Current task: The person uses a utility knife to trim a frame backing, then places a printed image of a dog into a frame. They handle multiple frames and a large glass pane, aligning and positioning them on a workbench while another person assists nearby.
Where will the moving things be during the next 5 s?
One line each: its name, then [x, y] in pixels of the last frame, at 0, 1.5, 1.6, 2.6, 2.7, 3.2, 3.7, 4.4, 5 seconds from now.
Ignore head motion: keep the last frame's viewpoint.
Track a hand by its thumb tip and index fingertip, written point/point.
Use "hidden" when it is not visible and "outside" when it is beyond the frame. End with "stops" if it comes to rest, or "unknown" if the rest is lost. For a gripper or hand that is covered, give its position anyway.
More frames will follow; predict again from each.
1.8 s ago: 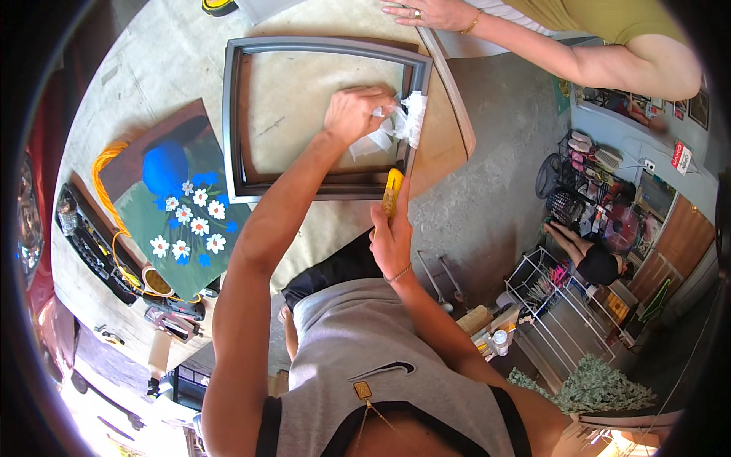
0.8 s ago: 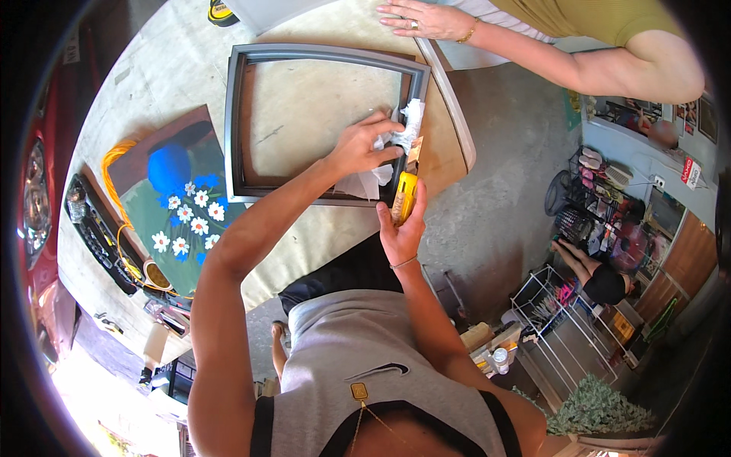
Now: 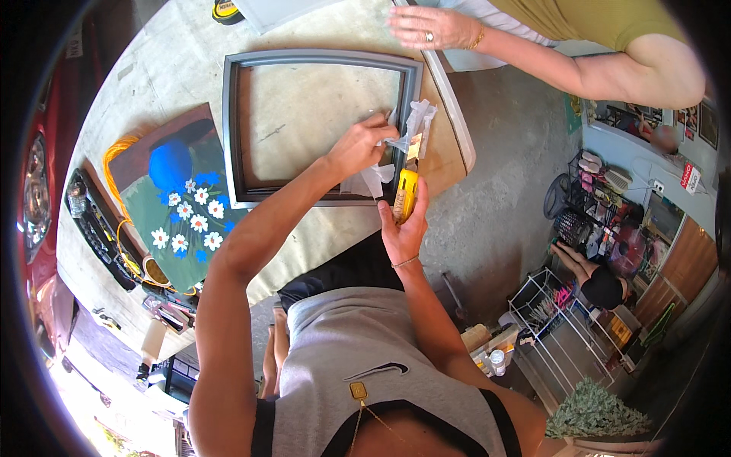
yellow utility knife: [405, 192] [297, 267] [293, 265] [243, 278] stops
white plastic wrapping scrap: [410, 129] [277, 326] [273, 325] [229, 325] [223, 308] [232, 284] hidden hidden hidden
left hand: [379, 145]/[396, 137] [254, 321]/[262, 325] [250, 322]/[259, 322] [194, 315]/[206, 305] [191, 311]/[203, 292] [236, 275]/[230, 271] [269, 216]/[265, 212] [281, 219]/[276, 214] [280, 219]/[276, 214]
right hand: [381, 202]/[424, 179] [324, 251]/[296, 245] [320, 253]/[291, 245] [224, 335]/[203, 308] [223, 320]/[206, 291] [262, 282]/[240, 264] [439, 131]/[450, 119] [436, 118]/[452, 104] [434, 118]/[452, 103]

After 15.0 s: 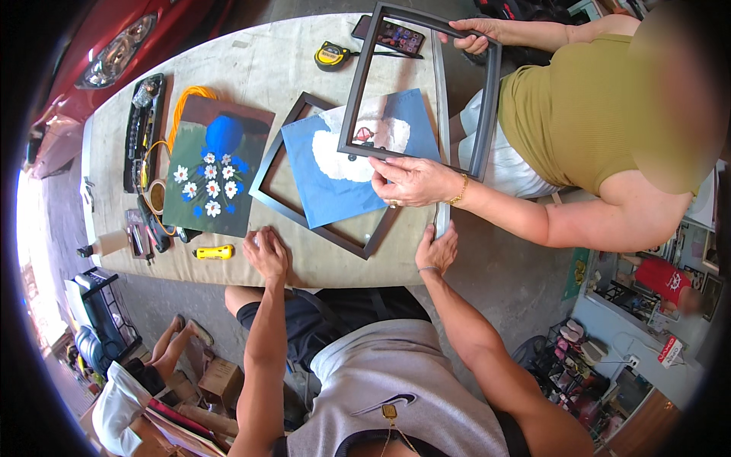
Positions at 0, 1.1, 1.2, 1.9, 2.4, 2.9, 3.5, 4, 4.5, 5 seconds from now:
deep dark picture frame: [421, 90] [421, 90] [421, 90] [421, 90] [421, 90] [421, 90] [379, 35] [355, 191] [330, 257] [322, 260]
white dog picture on blue: [361, 157] [361, 157] [361, 157] [361, 152] [329, 233] [248, 262] [160, 213] [124, 223] [218, 232] [213, 215]
right hand: [430, 227]/[452, 222] [430, 226]/[452, 221] [430, 226]/[452, 221] [421, 175]/[422, 180] [404, 223]/[398, 221] [334, 177]/[338, 168] [445, 73]/[430, 74] [435, 166]/[428, 160] [417, 187]/[419, 168] [401, 171]/[404, 152]

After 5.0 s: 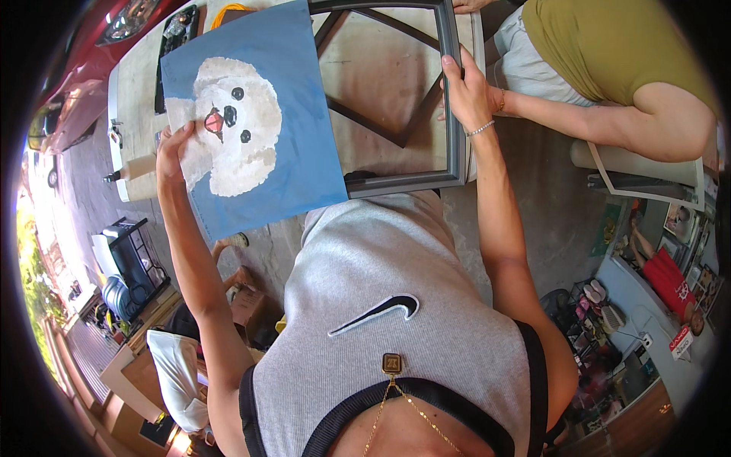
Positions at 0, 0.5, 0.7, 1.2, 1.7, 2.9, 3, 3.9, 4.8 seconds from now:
deep dark picture frame: [373, 97] [365, 86] [362, 84] [364, 79] [385, 86] [312, 150] [311, 150] [318, 122] [309, 119]
white dog picture on blue: [251, 118] [258, 117] [260, 120] [261, 116] [236, 164] [246, 227] [244, 225] [227, 205] [220, 195]
left hand: [188, 125]/[196, 117] [198, 123]/[208, 118] [199, 123]/[210, 118] [198, 118]/[209, 110] [190, 185]/[202, 172] [219, 263]/[225, 243] [217, 261]/[223, 241] [199, 229]/[209, 215] [191, 213]/[201, 199]
right hand: [445, 59]/[446, 48] [438, 62]/[440, 50] [436, 63]/[440, 51] [437, 57]/[442, 44] [450, 69]/[457, 55] [366, 109]/[377, 91] [367, 108]/[377, 90] [372, 83]/[385, 65] [355, 76]/[360, 73]

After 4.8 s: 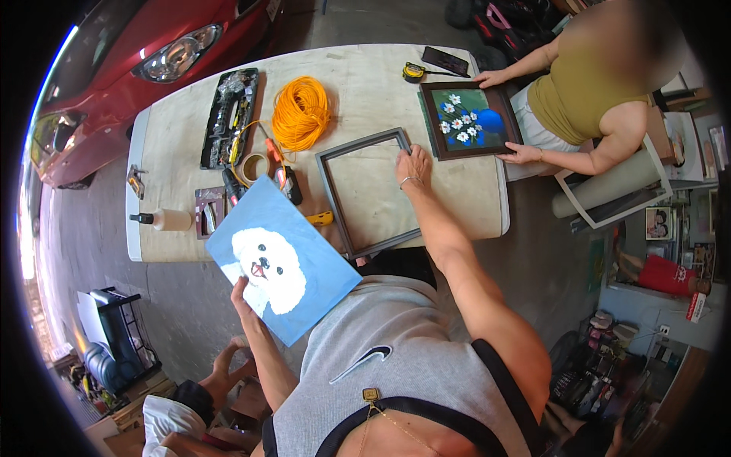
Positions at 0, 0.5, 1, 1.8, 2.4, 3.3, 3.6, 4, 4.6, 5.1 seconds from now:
white plastic wrapping scrap: hidden hidden hidden [399, 223] [435, 239] hidden hidden hidden hidden hidden
white dog picture on blue: [276, 260] [354, 204] [359, 200] [379, 197] stops
left hand: [241, 276]/[250, 264] [316, 199]/[327, 197] [324, 199]/[322, 205] [398, 197]/[399, 207] [436, 203]/[435, 220] [289, 234]/[288, 245] [293, 236]/[292, 244] [295, 234]/[293, 239] [295, 231]/[293, 238] [298, 228]/[295, 236]
right hand: [401, 159]/[403, 157] [459, 212]/[461, 211] [473, 206]/[475, 204] [445, 214]/[444, 210] [441, 222]/[442, 215] [454, 181]/[462, 171] stops

